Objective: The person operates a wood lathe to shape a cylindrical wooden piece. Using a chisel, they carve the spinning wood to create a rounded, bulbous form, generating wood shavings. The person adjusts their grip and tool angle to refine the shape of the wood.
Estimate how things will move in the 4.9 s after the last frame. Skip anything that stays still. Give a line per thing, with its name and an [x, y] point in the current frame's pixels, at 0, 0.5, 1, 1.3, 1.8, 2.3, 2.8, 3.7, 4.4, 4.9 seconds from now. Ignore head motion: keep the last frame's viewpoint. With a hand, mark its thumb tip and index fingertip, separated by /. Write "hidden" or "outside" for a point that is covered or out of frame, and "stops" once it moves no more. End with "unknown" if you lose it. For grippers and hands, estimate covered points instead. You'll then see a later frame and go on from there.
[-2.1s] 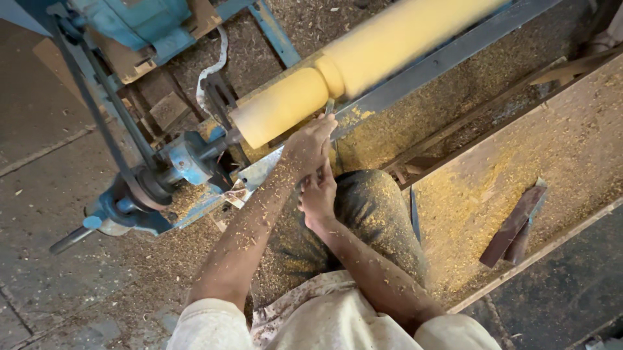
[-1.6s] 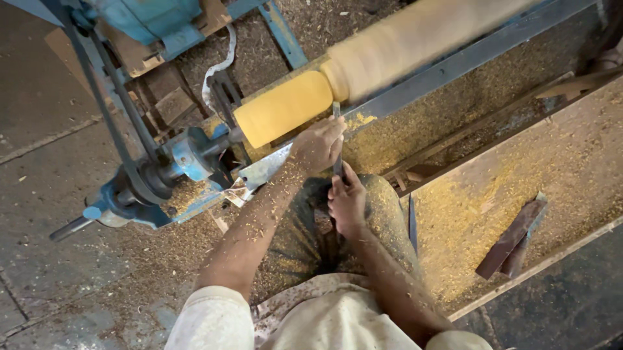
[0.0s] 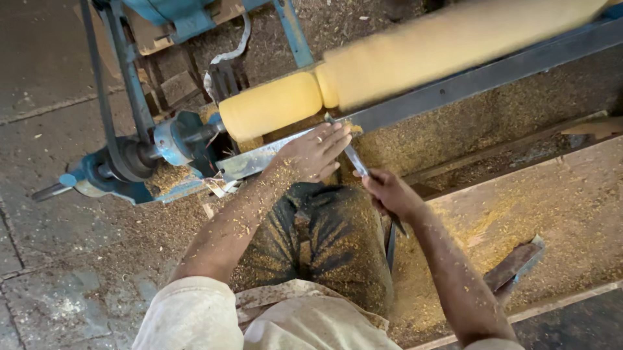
flat steel chisel: [360, 167] [358, 151] [355, 154] [344, 158] [335, 172] [331, 174] [340, 168] [356, 157] [357, 152] [341, 170]
left hand: [338, 166]/[347, 134] [337, 160]/[343, 127] [343, 162]/[343, 129] [344, 163]/[340, 132] [340, 154]/[333, 134] [337, 150]/[331, 137] [337, 153]/[335, 134] [341, 159]/[343, 128] [343, 164]/[344, 130] [341, 156]/[336, 133]
right hand: [364, 182]/[365, 189] [369, 164]/[363, 147] [363, 169]/[362, 149] [347, 175]/[349, 153] [336, 185]/[345, 167] [326, 186]/[333, 168] [339, 182]/[342, 164] [365, 173]/[362, 152] [367, 171]/[364, 149] [341, 182]/[348, 161]

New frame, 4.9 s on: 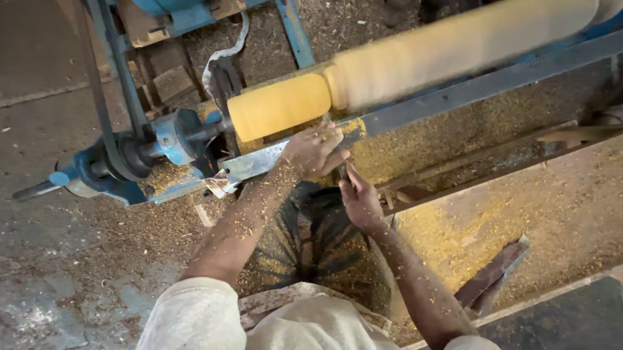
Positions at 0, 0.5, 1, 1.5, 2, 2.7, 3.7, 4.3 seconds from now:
flat steel chisel: [343, 169] [331, 175] [319, 176] [335, 170] [344, 163] [357, 148] [453, 233] [445, 241]
left hand: [345, 155]/[339, 132] [342, 150]/[331, 138] [336, 147]/[326, 137] [335, 152]/[333, 133] [336, 156]/[337, 131] [335, 157]/[340, 122] [321, 110]/[309, 68] [179, 257]/[159, 247]
right hand: [342, 181]/[348, 160] [326, 186]/[334, 166] [312, 187]/[322, 166] [332, 184]/[337, 166] [342, 179]/[339, 155] [361, 163]/[357, 143] [440, 258]/[452, 242] [399, 254]/[399, 247]

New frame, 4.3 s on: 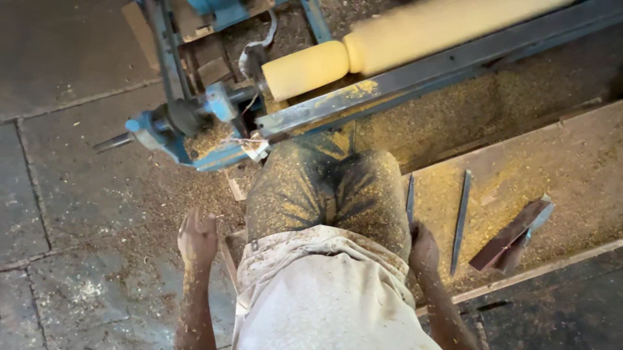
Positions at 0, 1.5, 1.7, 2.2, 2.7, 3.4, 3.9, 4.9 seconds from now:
long flat steel chisel: [410, 204] [399, 200] [333, 186] [313, 176] [308, 165] [313, 160] [325, 143] [319, 158]
left hand: [213, 214]/[196, 206] [307, 190]/[304, 173] [307, 175]/[319, 155] [299, 139]/[308, 124] [300, 131]/[300, 115] [294, 123]/[295, 108] unknown
right hand: [414, 233]/[414, 227] [400, 209]/[395, 205] [335, 192]/[330, 188] [313, 174]/[300, 182] [313, 182]/[313, 167] [322, 172]/[318, 158] [341, 144]/[328, 141] [325, 176]/[323, 157]

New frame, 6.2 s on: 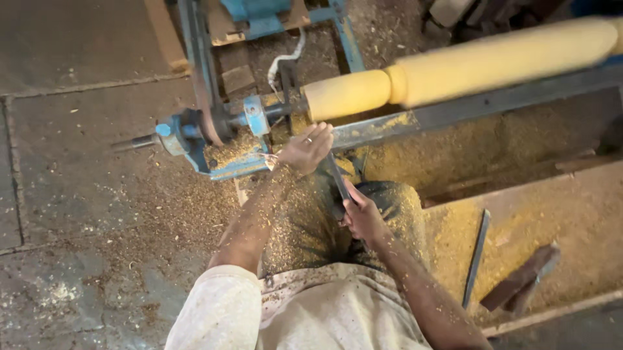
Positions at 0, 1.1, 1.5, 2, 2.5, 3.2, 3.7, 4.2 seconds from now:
long flat steel chisel: [339, 181] [337, 179] [337, 183] [342, 184] [341, 144] [338, 170] [337, 184] [338, 178]
left hand: [323, 149]/[325, 135] [325, 147]/[327, 132] [329, 145]/[329, 134] [332, 194]/[331, 164] [343, 166]/[348, 178] [320, 143]/[326, 127] [328, 161]/[335, 140] [321, 151]/[328, 134]
right hand: [344, 203]/[343, 179] [342, 201]/[341, 179] [342, 202]/[341, 180] [346, 197]/[348, 178] [342, 203]/[342, 194] [341, 188]/[341, 170] [342, 202]/[340, 185] [343, 193]/[340, 176]

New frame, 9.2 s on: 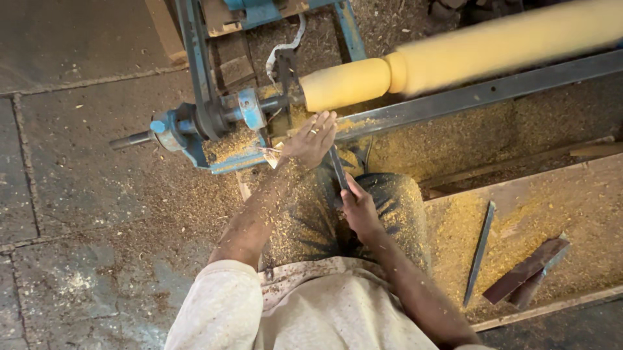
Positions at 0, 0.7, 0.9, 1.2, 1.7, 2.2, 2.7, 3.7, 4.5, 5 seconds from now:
long flat steel chisel: [340, 172] [340, 166] [341, 166] [340, 169] [407, 178] [410, 184] [351, 180] [388, 176] [390, 173] [391, 168]
long yellow wooden workpiece: [472, 52] [472, 52] [472, 52] [472, 52] [472, 52] [472, 52] [472, 52] [461, 57] [455, 68] [450, 59]
left hand: [330, 142]/[333, 123] [326, 145]/[331, 123] [326, 144]/[329, 123] [322, 145]/[325, 123] [261, 159]/[281, 167] [258, 159]/[289, 158] [259, 167]/[264, 176] [354, 58]/[333, 85] [320, 87]/[316, 85] [212, 65]/[187, 60]
right hand: [343, 192]/[342, 173] [347, 186]/[342, 166] [347, 186]/[343, 167] [350, 186]/[346, 167] [406, 211]/[409, 190] [411, 217]/[417, 197] [362, 200]/[364, 180] [395, 200]/[401, 187] [396, 196]/[400, 183] [395, 194]/[402, 184]

